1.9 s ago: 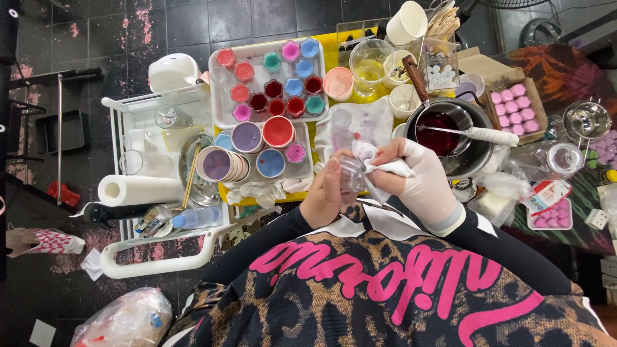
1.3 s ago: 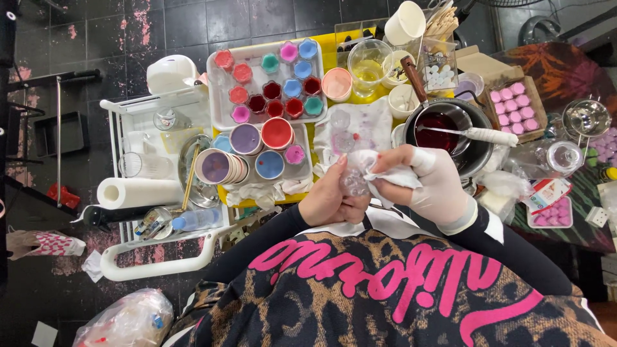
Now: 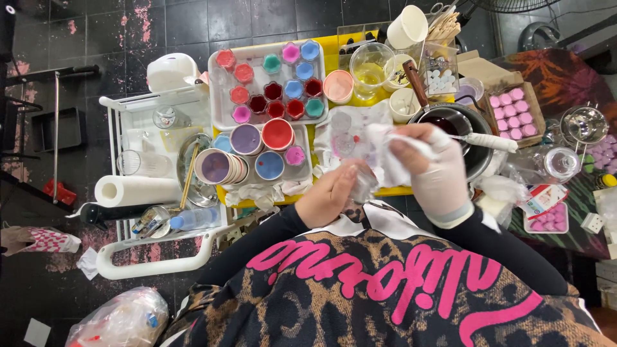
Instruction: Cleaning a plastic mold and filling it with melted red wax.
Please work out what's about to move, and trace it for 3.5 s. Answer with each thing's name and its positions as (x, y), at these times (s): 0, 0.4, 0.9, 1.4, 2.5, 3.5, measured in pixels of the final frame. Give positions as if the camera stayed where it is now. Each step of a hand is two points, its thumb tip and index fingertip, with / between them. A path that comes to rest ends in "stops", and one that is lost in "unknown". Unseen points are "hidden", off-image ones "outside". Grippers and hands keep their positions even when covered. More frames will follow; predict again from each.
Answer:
clear flower-shaped plastic mold: (361, 181) (367, 145) (362, 137) (358, 130) stops
clear flower-shaped plastic mold: (224, 78) (224, 78) (224, 78) hidden (217, 76) (356, 182)
crumpled white paper towel: (393, 154) (462, 163) (446, 178) (398, 187) (391, 185) (375, 170)
left hand: (350, 168)/(373, 174) (375, 158)/(360, 134) (378, 131)/(369, 111) (232, 102)/(230, 96) (224, 85)/(202, 75) (365, 203)/(354, 170)
right hand: (395, 144)/(394, 138) (486, 139)/(461, 138) (479, 175)/(436, 153) (407, 187)/(398, 168) (402, 183)/(394, 166) (371, 152)/(354, 161)

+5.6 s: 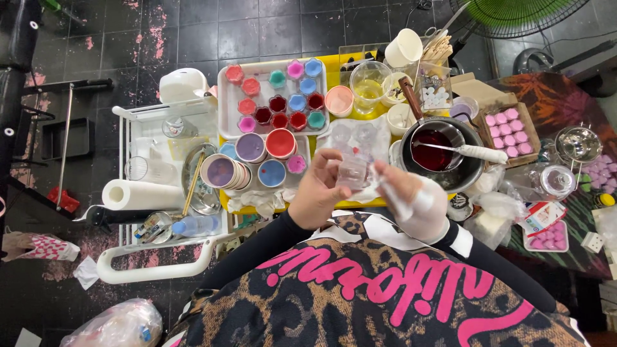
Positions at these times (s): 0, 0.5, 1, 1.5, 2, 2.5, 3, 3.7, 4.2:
clear flower-shaped plastic mold: (352, 173) (370, 185) (358, 173) (365, 174) (369, 175) (365, 172) (358, 170) (360, 174) (364, 177)
crumpled white paper towel: (393, 196) (393, 183) (411, 184) (393, 197) (400, 186) (389, 192) (393, 192) (393, 197) (397, 189)
left hand: (345, 188)/(344, 158) (381, 202)/(363, 171) (335, 159)/(368, 162) (341, 163)/(378, 169) (349, 165)/(377, 165) (347, 165)/(376, 165) (335, 159)/(372, 161) (337, 161)/(370, 155) (344, 166)/(376, 165)
right hand: (393, 186)/(386, 163) (386, 187)/(370, 175) (403, 187)/(410, 177) (377, 205)/(389, 187) (385, 189)/(395, 178) (389, 184)/(396, 179) (398, 181)/(407, 173) (375, 200)/(382, 183) (377, 194)/(385, 169)

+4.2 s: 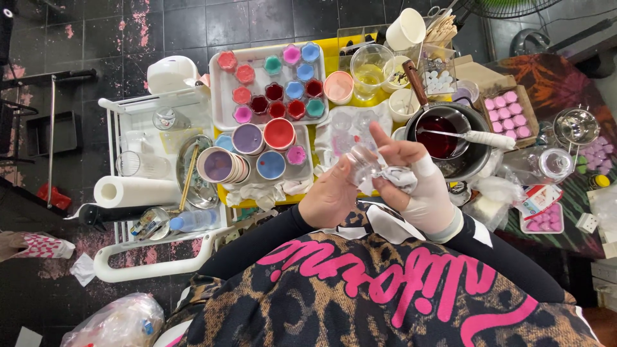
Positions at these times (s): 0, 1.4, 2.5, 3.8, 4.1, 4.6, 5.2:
clear flower-shaped plastic mold: (362, 166) (363, 172) (365, 147) (369, 155) stops
crumpled white paper towel: (396, 177) (399, 183) (464, 186) (314, 187) (312, 184) (312, 178) (297, 176)
left hand: (341, 155)/(374, 153) (349, 152)/(384, 163) (376, 161)/(368, 136) (313, 196)/(311, 184) (306, 189)/(312, 185) (311, 196)/(313, 180) (353, 181)/(351, 149)
right hand: (376, 184)/(384, 157) (384, 187)/(392, 156) (462, 176)/(466, 161) (370, 192)/(361, 143) (415, 197)/(404, 142) (484, 162)/(472, 152) (499, 152)/(531, 132)

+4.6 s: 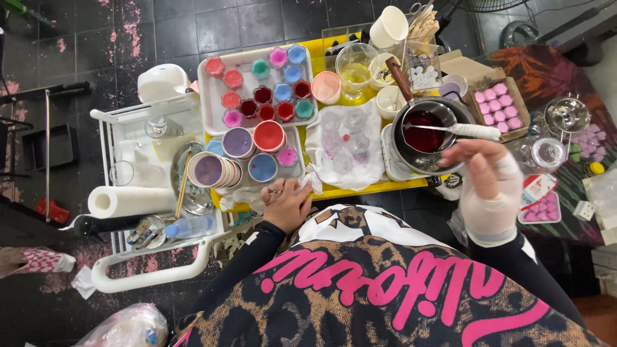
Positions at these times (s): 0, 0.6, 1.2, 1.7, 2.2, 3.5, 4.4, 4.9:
clear flower-shaped plastic mold: (360, 154) (360, 154) (360, 154) (353, 170) (343, 177) (345, 172) (360, 162) (360, 162)
metal spoon with white wrapped handle: (455, 129) (455, 129) (489, 133) (471, 128) (469, 153) (466, 150) (496, 119) (490, 119)
left hand: (309, 200)/(310, 184) (351, 183)/(347, 151) (353, 187)/(356, 160) (368, 182)/(351, 160) (363, 184)/(340, 163) (364, 182)/(342, 159) (379, 175)/(360, 149) (378, 175)/(359, 149)
right hand: (480, 159)/(468, 150) (494, 148)/(525, 127) (497, 152)/(519, 127) (459, 149)/(461, 134) (444, 163)/(452, 155) (443, 159)/(449, 152) (487, 132)/(488, 128) (487, 125)/(486, 123)

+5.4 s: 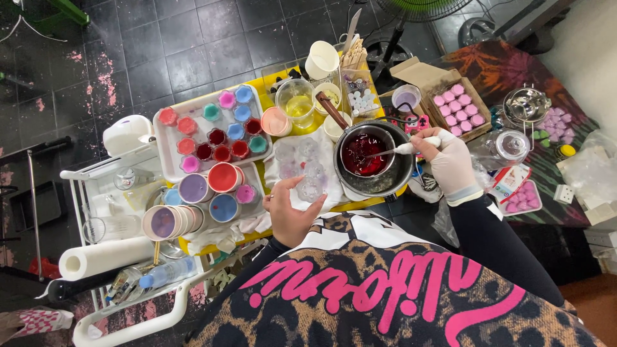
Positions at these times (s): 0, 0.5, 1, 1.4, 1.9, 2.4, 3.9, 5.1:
clear flower-shaped plastic mold: (309, 189) (310, 188) (321, 169) (335, 153) (358, 152) (344, 161) (349, 162) (360, 151)
metal spoon with white wrapped handle: (399, 149) (402, 142) (399, 146) (408, 143) (398, 153) (423, 140) (423, 139) (415, 150)
left hand: (324, 200)/(301, 179) (323, 198)/(300, 178) (334, 180)/(312, 155) (343, 162)/(336, 137) (363, 166)/(352, 144) (353, 176)/(336, 152) (356, 176)/(339, 154) (368, 164)/(349, 145)
right hand: (416, 138)/(416, 139) (418, 139)/(419, 135) (418, 134)/(417, 137) (431, 130)/(430, 131) (416, 149)/(418, 149) (446, 135)/(448, 134) (445, 136)/(449, 136) (439, 145)/(442, 146)

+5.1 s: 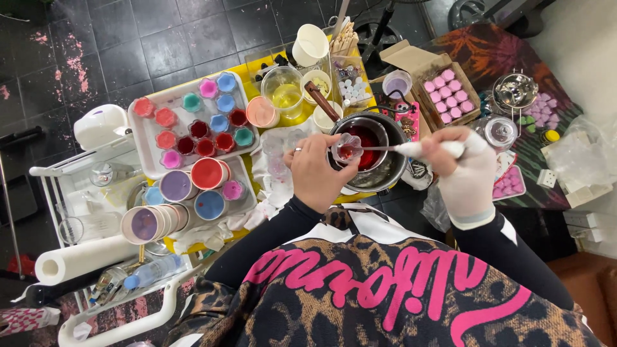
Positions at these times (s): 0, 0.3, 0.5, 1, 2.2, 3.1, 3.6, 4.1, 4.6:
clear flower-shaped plastic mold: (347, 148) (344, 155) (341, 156) (343, 159) (341, 162) (338, 166) (333, 164) (325, 161) (324, 160)
metal spoon with white wrapped handle: (401, 148) (379, 174) (371, 174) (372, 184) (365, 175) (370, 181) (416, 143) (387, 147) (400, 139)
left hand: (355, 161)/(336, 142) (351, 169)/(332, 146) (350, 169)/(329, 149) (350, 171)/(329, 151) (349, 174)/(331, 153) (346, 179)/(330, 156) (342, 178)/(324, 156) (335, 174)/(315, 153) (334, 173)/(313, 153)
right hand: (425, 144)/(429, 144) (385, 191)/(393, 187) (377, 199)/(378, 196) (376, 204)/(378, 200) (372, 199)/(375, 181) (377, 197)/(381, 188) (439, 142)/(442, 145) (403, 138)/(403, 138) (426, 126)/(426, 129)

